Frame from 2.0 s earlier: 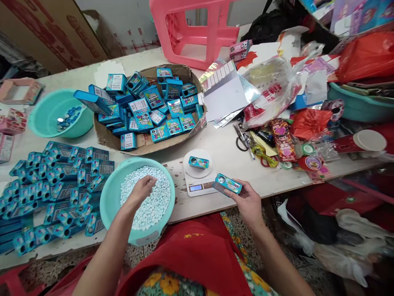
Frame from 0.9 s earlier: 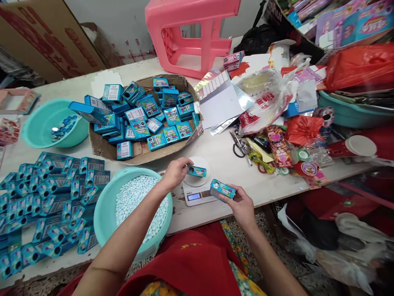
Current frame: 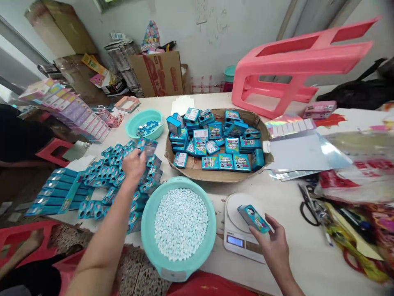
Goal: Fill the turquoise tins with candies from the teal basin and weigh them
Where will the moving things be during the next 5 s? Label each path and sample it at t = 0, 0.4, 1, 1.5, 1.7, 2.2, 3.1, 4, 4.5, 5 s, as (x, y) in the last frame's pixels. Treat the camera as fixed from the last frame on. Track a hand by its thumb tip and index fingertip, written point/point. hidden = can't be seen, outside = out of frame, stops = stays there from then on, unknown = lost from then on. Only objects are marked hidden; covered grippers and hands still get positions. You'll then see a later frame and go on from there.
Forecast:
turquoise candy tin: (147, 147) (155, 150) stops
turquoise candy tin: (200, 146) (200, 146) (198, 145) (193, 207) (197, 211) (188, 223) (190, 223) (195, 226) (196, 219) (189, 226)
left hand: (144, 152)/(141, 153) (155, 148)/(152, 152) (195, 199)/(190, 191) (185, 226)/(186, 225) (175, 214)/(176, 215) (170, 204)/(169, 201) (175, 203)/(176, 207) (177, 210)/(177, 209) (188, 224)/(186, 225) (167, 207)/(171, 210)
right hand: (254, 227)/(267, 217) (238, 168)/(239, 161) (189, 149)/(196, 139) (184, 216)/(185, 202) (189, 222)/(191, 208) (182, 233)/(184, 219) (186, 231)/(187, 219) (192, 238)/(196, 223) (192, 230)/(196, 217) (185, 233)/(185, 221)

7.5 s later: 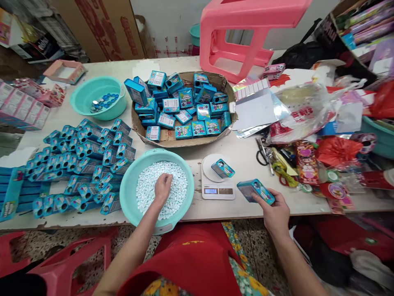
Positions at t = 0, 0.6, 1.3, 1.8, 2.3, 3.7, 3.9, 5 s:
turquoise candy tin: (223, 169) (224, 170) (177, 186) (187, 191) (221, 170) (187, 179) (186, 178) (128, 149)
left hand: (173, 176)/(171, 179) (172, 187)/(170, 186) (157, 174)/(162, 176) (163, 172)/(166, 176) (164, 176)/(163, 179) (165, 168)/(177, 171) (167, 170)/(172, 173) (126, 153)/(125, 155)
right hand: (254, 194)/(265, 189) (223, 175)/(233, 166) (168, 195)/(170, 185) (185, 198)/(185, 188) (219, 174)/(225, 165) (187, 187)/(184, 177) (183, 186)/(182, 177) (179, 139)/(177, 128)

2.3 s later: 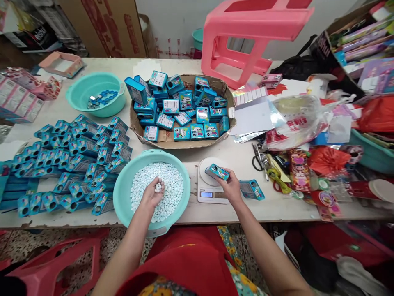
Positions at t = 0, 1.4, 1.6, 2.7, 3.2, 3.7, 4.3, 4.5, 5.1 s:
turquoise candy tin: (217, 173) (184, 182) (183, 181) (124, 148) (129, 151) stops
turquoise candy tin: (182, 133) (182, 133) (182, 133) (179, 135) (190, 147) (193, 184) (167, 194) (162, 197) (162, 194)
left hand: (160, 178)/(160, 181) (162, 170)/(174, 173) (164, 172)/(169, 175) (123, 152)/(121, 154) (141, 164)/(140, 164) (174, 203)/(173, 200) (135, 188)/(140, 187) (128, 187)/(135, 189) (131, 183)/(136, 189)
right hand: (216, 178)/(222, 169) (184, 190)/(182, 180) (180, 189)/(179, 179) (178, 141)/(176, 130) (186, 147)/(180, 139) (190, 184)/(189, 176) (159, 206)/(160, 195) (153, 210)/(153, 200) (153, 207)/(152, 196)

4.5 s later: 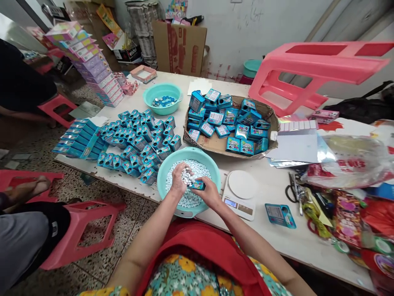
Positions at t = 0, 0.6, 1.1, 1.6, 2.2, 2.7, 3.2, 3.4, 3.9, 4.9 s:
turquoise candy tin: (196, 185) (198, 182) (199, 180) (202, 175) (209, 179) (200, 180) (200, 179) (201, 177) (200, 177) (249, 181)
left hand: (186, 163)/(187, 167) (190, 161)/(190, 167) (194, 157)/(195, 164) (197, 155)/(198, 163) (201, 187)/(197, 184) (196, 159)/(193, 164) (196, 155)/(195, 160) (196, 154)/(196, 162) (199, 152)/(199, 161) (206, 191)/(207, 187)
right hand: (193, 189)/(195, 182) (195, 186)/(196, 178) (197, 184)/(198, 176) (200, 179)/(201, 172) (208, 181)/(211, 173) (200, 183)/(201, 176) (200, 181)/(203, 173) (200, 180)/(203, 172) (200, 180)/(203, 171) (238, 145)/(236, 135)

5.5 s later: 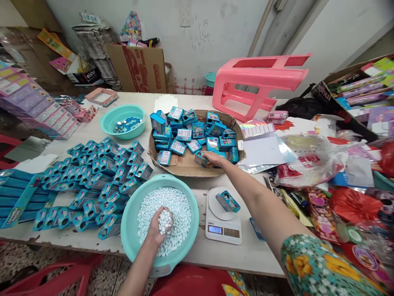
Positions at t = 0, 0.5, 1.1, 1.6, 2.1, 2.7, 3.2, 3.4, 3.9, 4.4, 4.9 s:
turquoise candy tin: (203, 160) (194, 158) (173, 220) (174, 219) (175, 221) (173, 218) (184, 219) (183, 217) (170, 218) stops
left hand: (164, 207)/(166, 212) (163, 205)/(167, 208) (155, 198)/(157, 205) (159, 199)/(160, 206) (162, 198)/(165, 202) (157, 201)/(164, 201) (180, 237)/(177, 227) (175, 247)/(173, 239) (154, 210)/(154, 213) (143, 196)/(147, 202) (147, 194)/(153, 203)
right hand: (200, 154)/(202, 152) (197, 161)/(199, 150) (169, 226)/(169, 214) (169, 224)/(171, 214) (166, 228)/(172, 215) (162, 225)/(170, 207) (177, 224)/(184, 211) (176, 221)/(184, 207) (165, 225)/(169, 212) (158, 226)/(163, 208) (160, 223)/(164, 206)

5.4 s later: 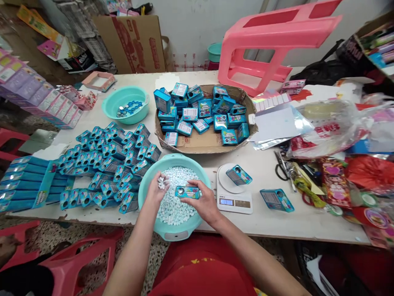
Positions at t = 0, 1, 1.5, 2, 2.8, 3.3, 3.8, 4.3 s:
turquoise candy tin: (239, 175) (239, 175) (239, 175) (239, 175) (237, 168) (192, 191) (188, 192) (187, 193)
turquoise candy tin: (187, 192) (273, 209) (272, 211) (275, 215) (278, 221) stops
left hand: (159, 171)/(160, 178) (246, 173)/(240, 165) (204, 168)/(199, 171) (198, 180)/(193, 186) (245, 174)/(243, 166) (205, 194)/(197, 184) (198, 196)/(190, 186) (197, 196)/(190, 188)
right hand: (181, 201)/(187, 184) (276, 208)/(280, 201) (274, 209)/(280, 202) (277, 212)/(283, 206) (278, 221)/(298, 219) (238, 217)/(239, 207) (238, 218)/(238, 209) (241, 224)/(239, 217)

